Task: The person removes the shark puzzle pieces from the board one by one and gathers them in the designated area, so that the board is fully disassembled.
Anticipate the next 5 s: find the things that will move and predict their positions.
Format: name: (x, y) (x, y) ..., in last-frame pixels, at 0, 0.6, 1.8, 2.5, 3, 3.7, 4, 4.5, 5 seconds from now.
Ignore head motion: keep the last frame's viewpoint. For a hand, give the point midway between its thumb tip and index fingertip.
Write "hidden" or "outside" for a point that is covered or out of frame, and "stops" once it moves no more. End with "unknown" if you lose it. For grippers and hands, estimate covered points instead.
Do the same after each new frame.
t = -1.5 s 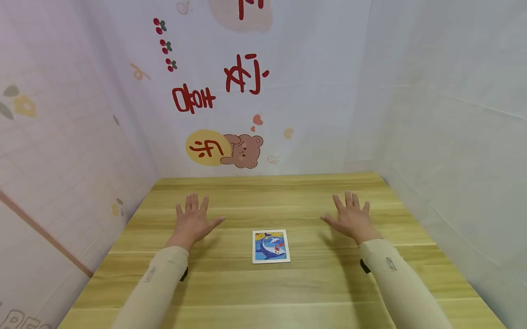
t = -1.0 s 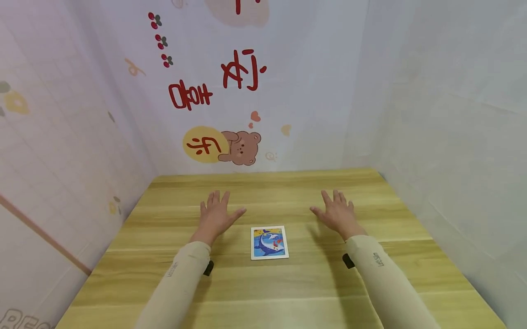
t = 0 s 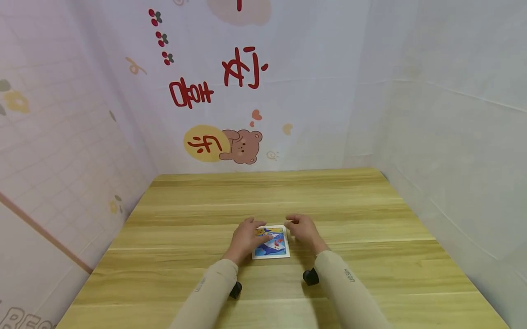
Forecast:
right hand: (286, 223) (282, 232) (280, 235) stops

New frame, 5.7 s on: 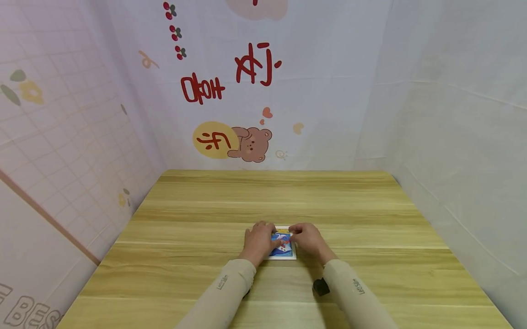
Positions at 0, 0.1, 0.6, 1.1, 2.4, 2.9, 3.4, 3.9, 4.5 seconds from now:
yellow and blue corner puzzle piece: (285, 232) (285, 232) (285, 232) (285, 232) (285, 232) (285, 231) (284, 231) (286, 229) (303, 228)
right hand: (289, 237) (290, 236) (290, 235) (290, 235) (290, 235) (290, 234) (288, 233) (292, 231) (308, 228)

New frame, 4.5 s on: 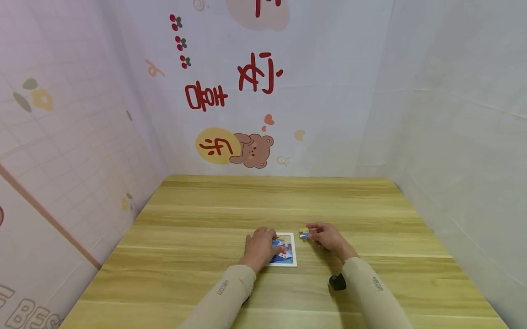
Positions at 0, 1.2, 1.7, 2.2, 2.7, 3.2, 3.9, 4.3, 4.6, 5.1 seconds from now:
right hand: (309, 233) (309, 236) (295, 236) (285, 241) (285, 243) (284, 244) (282, 241) (280, 241) (279, 240) (286, 234)

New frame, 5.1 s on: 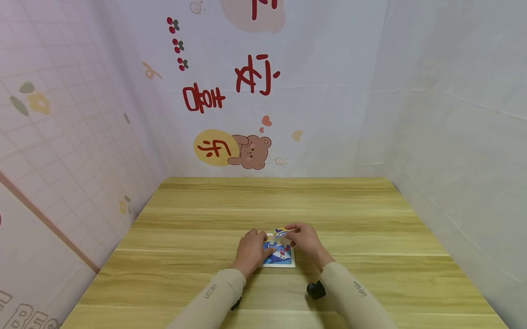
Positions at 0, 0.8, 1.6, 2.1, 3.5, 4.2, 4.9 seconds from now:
puzzle piece with dark blue fin: (282, 232) (313, 226) (318, 233) stops
right hand: (285, 234) (319, 227) (324, 235) (324, 236) (282, 234) (271, 241) (268, 243)

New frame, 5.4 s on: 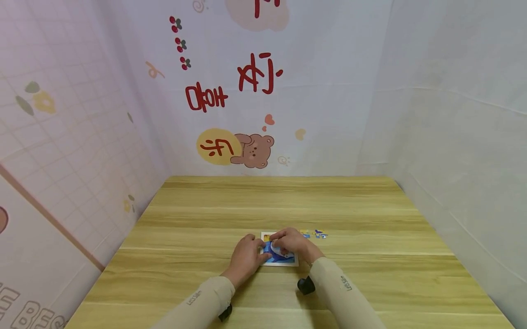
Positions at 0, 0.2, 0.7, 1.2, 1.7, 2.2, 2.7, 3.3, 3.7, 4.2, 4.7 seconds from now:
yellow-orange and blue corner puzzle piece: (267, 239) (267, 239) (267, 239) (267, 239) (267, 239) (268, 237) (266, 237) (267, 238) (268, 236) (269, 235) (282, 233)
right hand: (270, 244) (271, 243) (270, 244) (271, 242) (273, 242) (273, 238) (269, 237) (269, 234) (269, 235) (270, 236) (284, 234)

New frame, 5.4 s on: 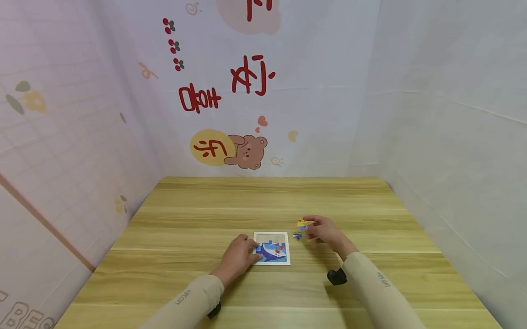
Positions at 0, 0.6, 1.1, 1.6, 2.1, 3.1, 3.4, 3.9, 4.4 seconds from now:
yellow-orange and blue corner puzzle piece: (302, 225) (332, 228) (329, 232) stops
left hand: (258, 254) (258, 254) (258, 255) (258, 255) (258, 254) (273, 251) stops
right hand: (305, 226) (334, 230) (331, 234) (331, 235) (331, 233) (284, 246) stops

